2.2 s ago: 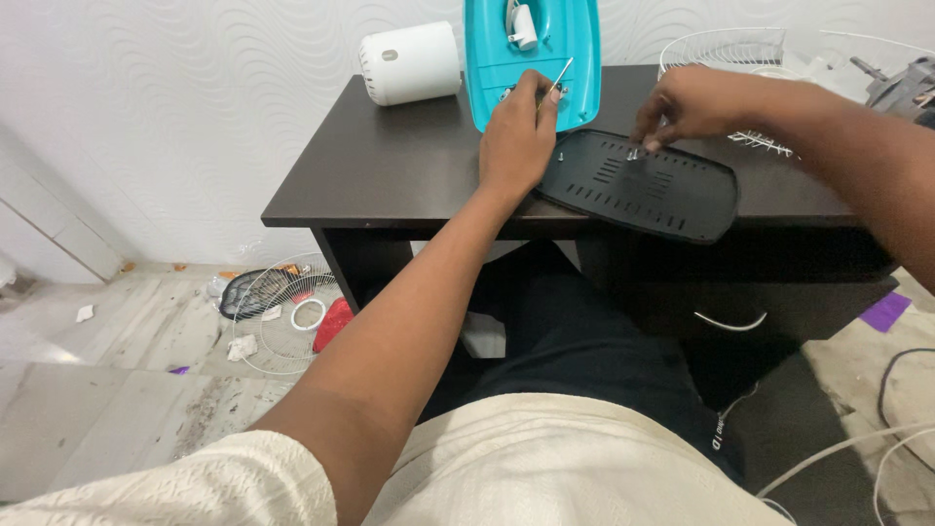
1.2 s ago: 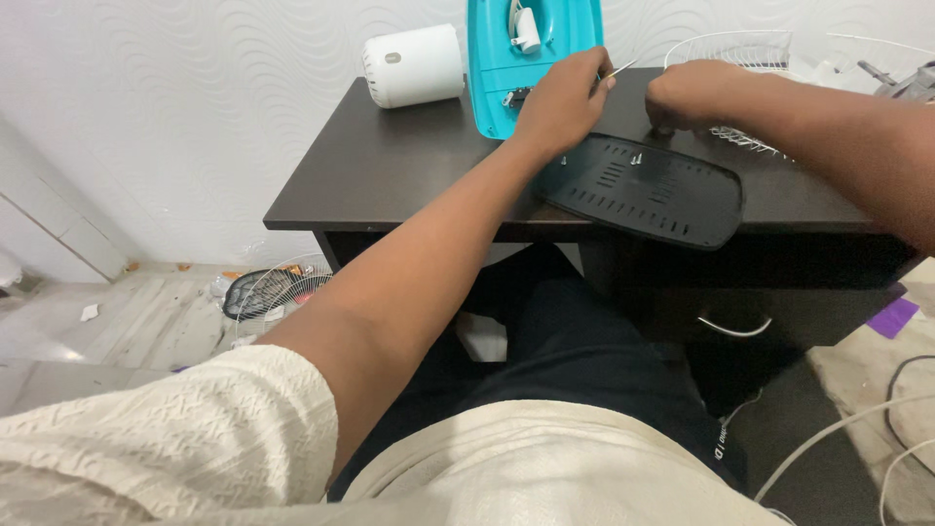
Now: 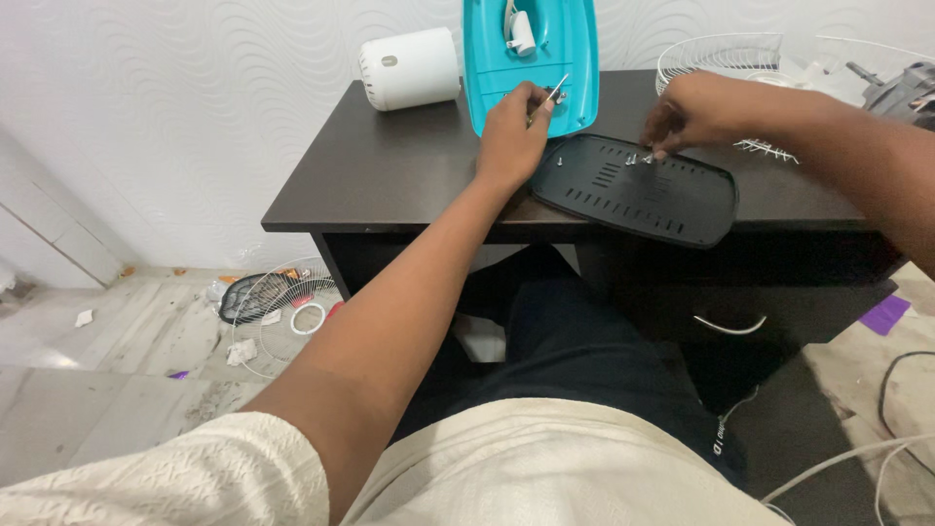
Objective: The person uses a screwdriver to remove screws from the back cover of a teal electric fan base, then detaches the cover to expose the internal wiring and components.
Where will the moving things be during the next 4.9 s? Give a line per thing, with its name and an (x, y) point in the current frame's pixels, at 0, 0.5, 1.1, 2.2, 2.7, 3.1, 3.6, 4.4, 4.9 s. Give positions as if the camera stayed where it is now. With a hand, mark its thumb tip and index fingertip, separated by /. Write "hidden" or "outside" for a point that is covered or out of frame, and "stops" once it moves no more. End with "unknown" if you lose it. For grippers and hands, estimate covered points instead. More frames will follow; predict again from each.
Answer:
yellow-handled screwdriver: (549, 96) (544, 134) (537, 130) (528, 120) (517, 115) stops
black vented base cover: (633, 190) (633, 190) (634, 187) (643, 191) (677, 162) (778, 86) (783, 100) stops
left hand: (549, 104)/(543, 105) (548, 144)/(538, 135) (551, 160)/(539, 146) (552, 147)/(540, 141) (537, 116)/(533, 128) stops
right hand: (660, 152)/(651, 142) (717, 173)/(759, 191) (731, 193)/(750, 213) (741, 214)/(731, 223) (787, 185)/(789, 192) (881, 118)/(878, 130) (888, 119)/(889, 122) (881, 89)/(911, 96) (795, 154)/(796, 116)

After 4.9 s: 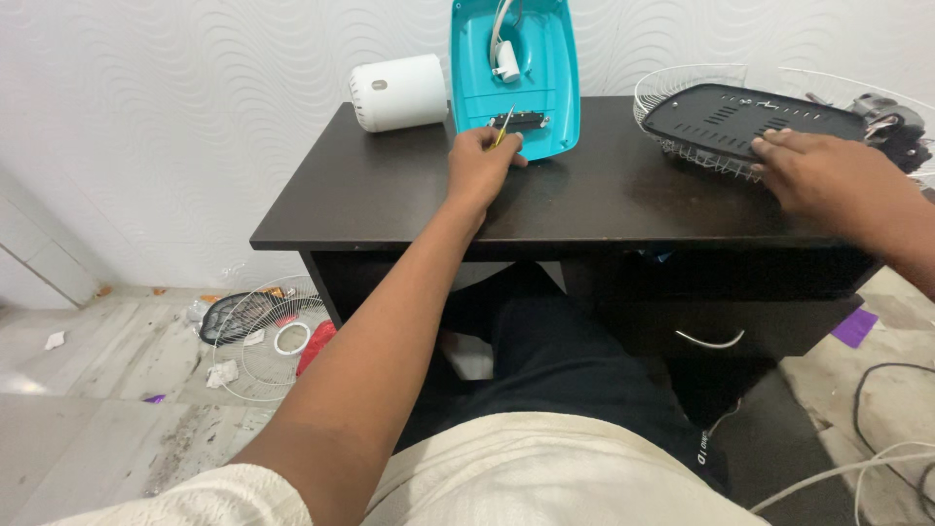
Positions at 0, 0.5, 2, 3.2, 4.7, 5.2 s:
yellow-handled screwdriver: (501, 131) (503, 133) (584, 122) (584, 125) (592, 140) (588, 140)
black vented base cover: (752, 124) (726, 108) stops
left hand: (517, 138)/(516, 148) (519, 137)/(518, 148) (529, 100)/(513, 55) (510, 146)/(496, 120) (516, 152)/(499, 124) (515, 154)/(500, 127)
right hand: (767, 175)/(767, 139) (729, 148)/(729, 125) (595, 130)/(579, 116) (580, 128)/(578, 126) (575, 137)/(589, 137) (574, 144)/(581, 137)

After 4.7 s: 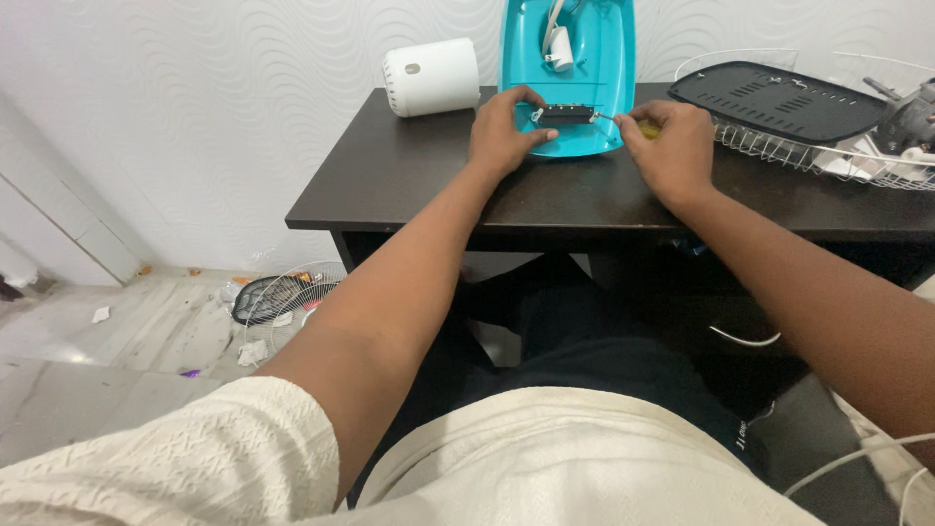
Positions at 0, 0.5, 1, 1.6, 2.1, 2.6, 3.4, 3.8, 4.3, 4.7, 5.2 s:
yellow-handled screwdriver: (634, 124) (630, 124) (624, 109) stops
right hand: (617, 121)/(630, 122) (614, 128)/(623, 121) (620, 111)/(639, 100) (619, 116)/(638, 108) (619, 115)/(638, 105) (626, 118)/(619, 103) (627, 112)/(642, 106) stops

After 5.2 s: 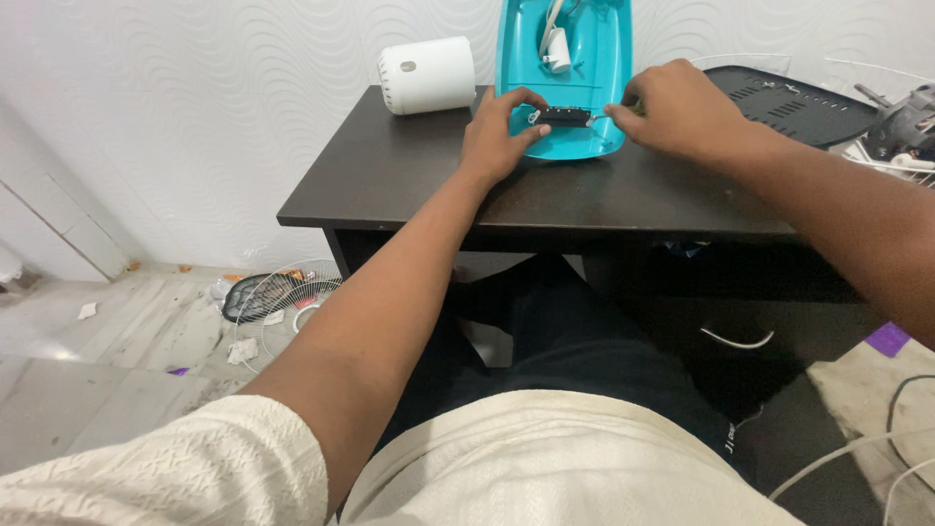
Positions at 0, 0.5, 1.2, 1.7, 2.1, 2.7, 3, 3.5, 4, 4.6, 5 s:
yellow-handled screwdriver: (627, 111) (631, 115) (636, 123) (632, 111) (628, 111) (758, 42) (846, 39) (837, 45) (694, 35) (573, 67) (575, 61)
small silver screw: (593, 118) (594, 117) (594, 119) (590, 123) (593, 123) (704, 61) (801, 74) (808, 89) hidden hidden hidden
left hand: (546, 133)/(540, 106) (547, 134)/(539, 108) (547, 134)/(539, 109) (546, 134)/(539, 108) (547, 135)/(540, 109) (550, 134)/(542, 108) (548, 135)/(540, 110) (548, 134)/(539, 109) (541, 109)/(527, 79) (506, 118)/(525, 58) (521, 110)/(531, 63)
right hand: (619, 119)/(633, 109) (641, 131)/(626, 108) (628, 133)/(634, 129) (593, 124)/(608, 120) (598, 126)/(607, 122) (720, 63)/(715, 56) (805, 77)/(813, 76) (813, 89)/(818, 83) (678, 61)/(677, 50) (574, 76)/(572, 57) (578, 71)/(578, 53)

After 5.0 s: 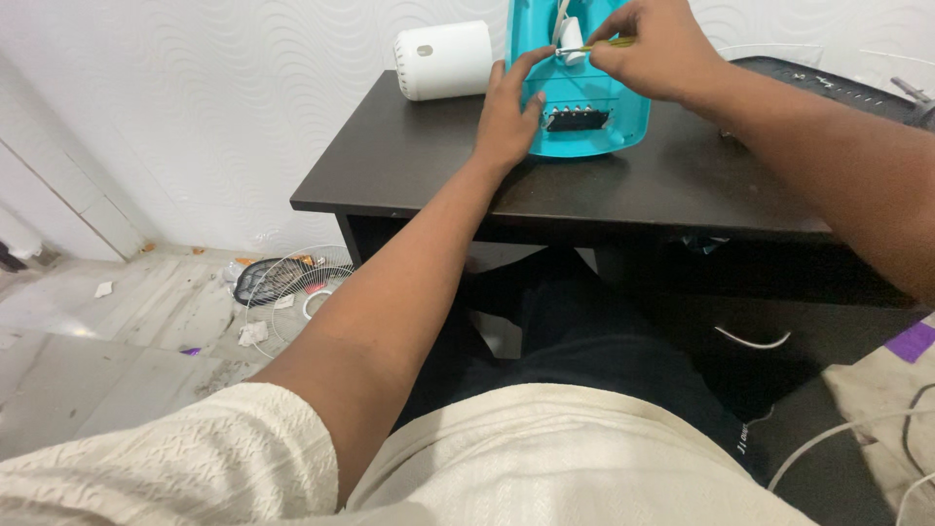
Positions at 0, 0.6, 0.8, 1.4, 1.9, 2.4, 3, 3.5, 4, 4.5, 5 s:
yellow-handled screwdriver: (596, 47) (587, 35) (590, 29) (599, 32) (590, 35) (586, 34) (595, 28) stops
right hand: (599, 57)/(599, 38) (580, 37)/(594, 18) (586, 38)/(594, 22) (597, 39)/(617, 28) (588, 40)/(601, 26) (579, 36)/(588, 24) (596, 42)/(588, 18) (594, 44)/(593, 18) (593, 45)/(599, 21) stops

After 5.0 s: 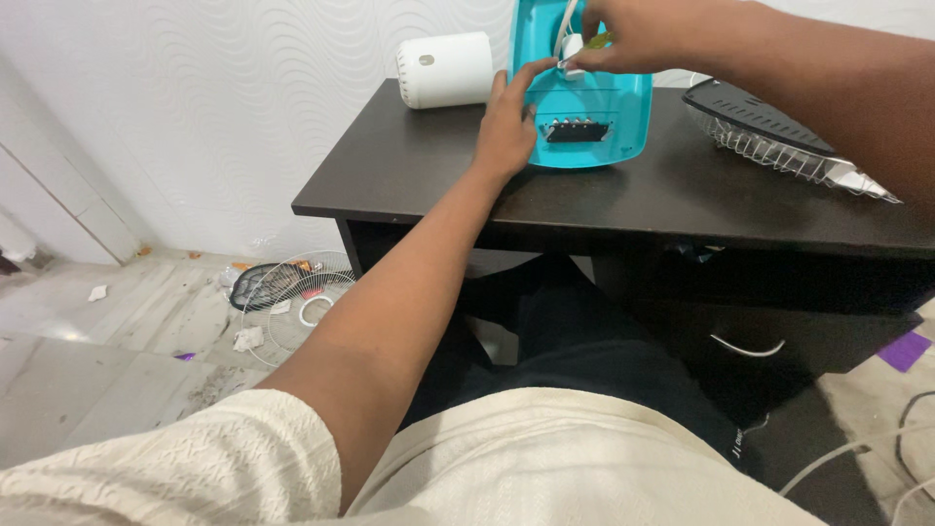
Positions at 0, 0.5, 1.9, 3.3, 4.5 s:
yellow-handled screwdriver: (595, 42) (597, 44) (575, 51) hidden (728, 136)
left hand: (528, 110)/(554, 60) (526, 111)/(553, 60) (526, 109)/(548, 57) (632, 76)/(633, 39) (596, 92)/(628, 85)
right hand: (587, 59)/(602, 34) (599, 53)/(600, 33) (575, 63)/(581, 49) (856, 19)/(834, 34) (730, 110)/(689, 89)

